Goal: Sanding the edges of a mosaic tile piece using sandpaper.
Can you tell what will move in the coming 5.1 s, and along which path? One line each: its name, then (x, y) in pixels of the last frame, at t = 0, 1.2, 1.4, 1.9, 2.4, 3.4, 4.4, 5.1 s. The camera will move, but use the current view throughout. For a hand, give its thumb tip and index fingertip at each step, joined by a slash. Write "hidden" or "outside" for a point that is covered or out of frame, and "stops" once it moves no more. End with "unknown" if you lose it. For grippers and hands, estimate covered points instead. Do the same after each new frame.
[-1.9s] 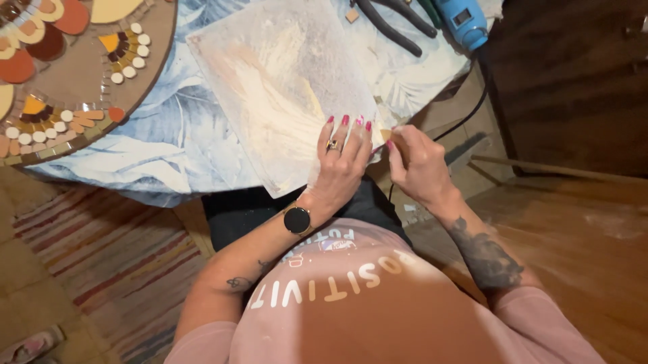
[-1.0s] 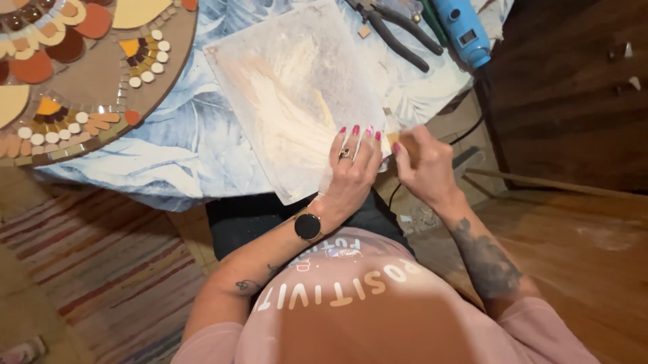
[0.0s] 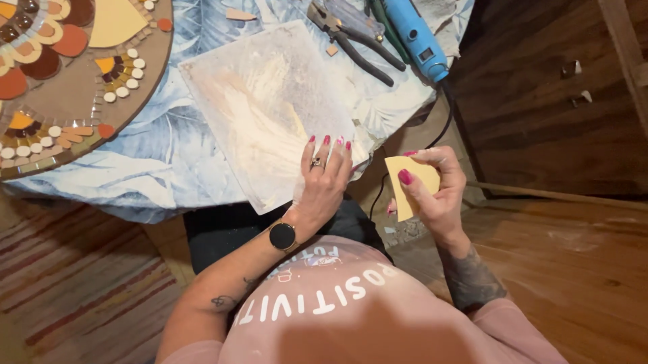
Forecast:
yellow petal-shaped tile piece: (412, 184) (377, 154) (361, 146) (358, 148) (364, 153) (364, 158) (364, 154) (356, 133)
right hand: (391, 177)/(406, 159) (378, 137)/(380, 126) (366, 127)/(366, 120) (359, 153)/(364, 142) (362, 145)/(367, 136) (363, 155)/(368, 146) (363, 151)/(369, 143) (352, 128)/(356, 119)

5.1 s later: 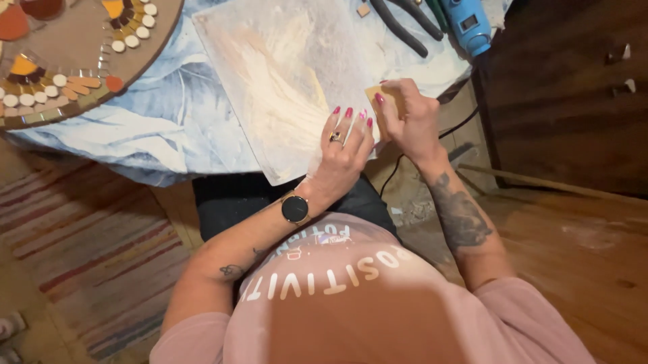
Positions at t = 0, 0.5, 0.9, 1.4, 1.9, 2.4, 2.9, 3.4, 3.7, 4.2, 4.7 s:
yellow petal-shaped tile piece: (383, 105) (383, 111) (388, 131) (394, 130) (415, 154) (403, 121) (391, 112) (391, 112) (389, 105) (390, 103) (415, 87)
left hand: (373, 134)/(371, 123) (375, 136)/(372, 123) (375, 136)/(374, 123) (375, 137)/(373, 123) (375, 138)/(374, 125) (372, 136)/(373, 124) (370, 136)/(372, 124) (372, 137)/(372, 124) (373, 139)/(373, 125) (375, 141)/(373, 126) (384, 156)/(366, 101)
right hand: (379, 100)/(385, 89) (381, 105)/(385, 95) (390, 127)/(398, 119) (389, 125)/(397, 118) (413, 138)/(423, 127) (401, 108)/(414, 98) (387, 100)/(397, 91) (390, 100)/(398, 91) (386, 95)/(397, 87) (387, 92)/(397, 84) (434, 66)/(429, 56)

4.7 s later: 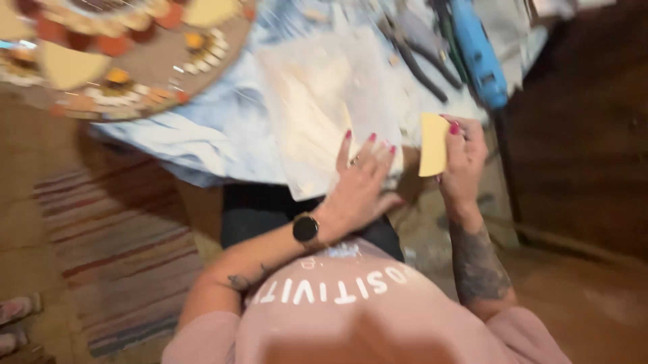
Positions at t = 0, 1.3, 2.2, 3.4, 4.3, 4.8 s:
yellow petal-shaped tile piece: (434, 144) hidden (288, 141) (250, 142) (259, 131) (273, 121)
left hand: (403, 197)/(392, 149) (267, 151)/(316, 126) (165, 120)/(255, 85) (228, 167)/(243, 180) (201, 150)/(240, 162) (182, 148)/(238, 122)
right hand: (451, 129)/(448, 121) (273, 117)/(255, 80) (303, 152)/(300, 153) (275, 144)/(267, 139) (272, 147)/(278, 136) (280, 146)/(286, 127)

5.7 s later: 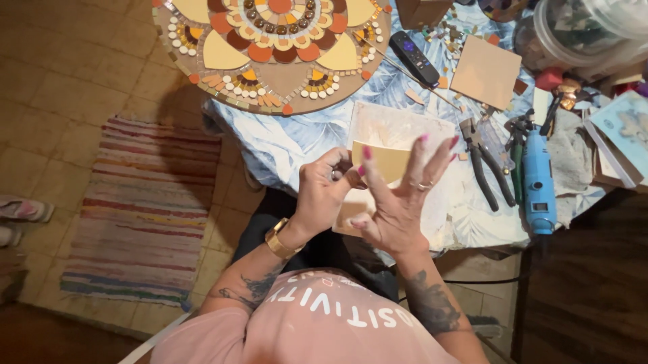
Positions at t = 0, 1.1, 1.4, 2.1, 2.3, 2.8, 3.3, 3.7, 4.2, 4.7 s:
yellow petal-shaped tile piece: (383, 164) (397, 186) (456, 207) (490, 262) (492, 256) (482, 241) (474, 231) (469, 240) (467, 249) (464, 249)
left hand: (366, 167)/(362, 169) (380, 187)/(377, 188) (444, 217)/(434, 216) (449, 240)/(455, 231) (444, 267)/(467, 244) (447, 248)/(463, 241) (448, 245)/(457, 240) (450, 243)/(458, 237) (449, 247)/(457, 239) (446, 241)/(455, 236)
right hand: (344, 226)/(362, 153) (407, 198)/(440, 166) (456, 207)/(452, 207) (498, 257)/(506, 241) (489, 252)/(498, 234) (477, 245)/(499, 230) (472, 236)/(485, 222) (466, 248)/(479, 234) (464, 256)/(477, 241) (459, 255)/(472, 241)

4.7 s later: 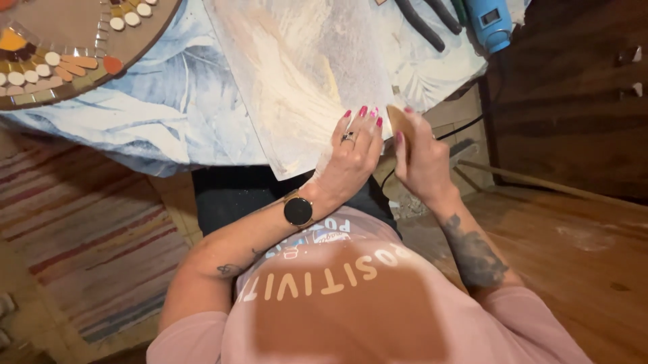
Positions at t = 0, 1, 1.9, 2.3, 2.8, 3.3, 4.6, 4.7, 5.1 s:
yellow petal-shaped tile piece: (399, 122) (401, 101) (404, 129) (404, 116) (405, 127) (430, 135) (408, 93) (409, 102) (406, 98)
right hand: (397, 132)/(405, 108) (405, 103)/(416, 79) (403, 137)/(414, 117) (404, 127)/(411, 106) (404, 136)/(413, 113) (437, 135)/(451, 107) (414, 94)/(423, 76) stops

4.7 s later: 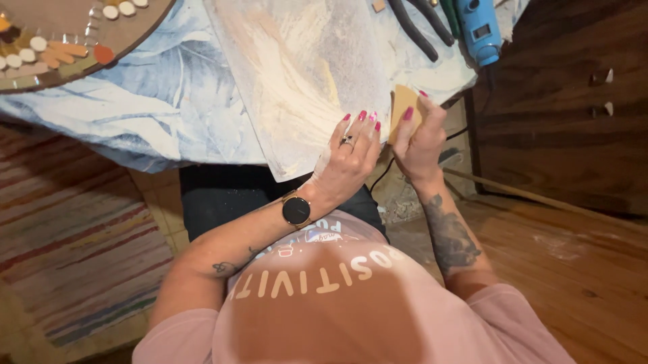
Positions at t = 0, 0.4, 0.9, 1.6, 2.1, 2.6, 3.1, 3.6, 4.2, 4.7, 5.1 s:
yellow petal-shaped tile piece: (405, 109) (402, 105) (405, 107) (399, 124) (396, 139) (399, 108) (402, 103) (395, 138) (424, 140) (347, 55) (264, 73)
left hand: (377, 135)/(379, 121) (377, 135)/(379, 122) (377, 135)/(380, 122) (375, 135)/(379, 122) (375, 135)/(380, 121) (375, 135)/(379, 121) (375, 134)/(377, 121) (374, 132)/(378, 121) (375, 138)/(382, 117) (327, 144)/(298, 81) (254, 145)/(206, 87)
right hand: (409, 106)/(420, 89) (408, 105)/(419, 88) (413, 106)/(422, 88) (404, 130)/(412, 113) (400, 147)/(408, 131) (406, 115)/(413, 99) (411, 106)/(419, 89) (398, 144)/(407, 127) (440, 136)/(448, 115) (367, 49)/(387, 28) (281, 65)/(305, 38)

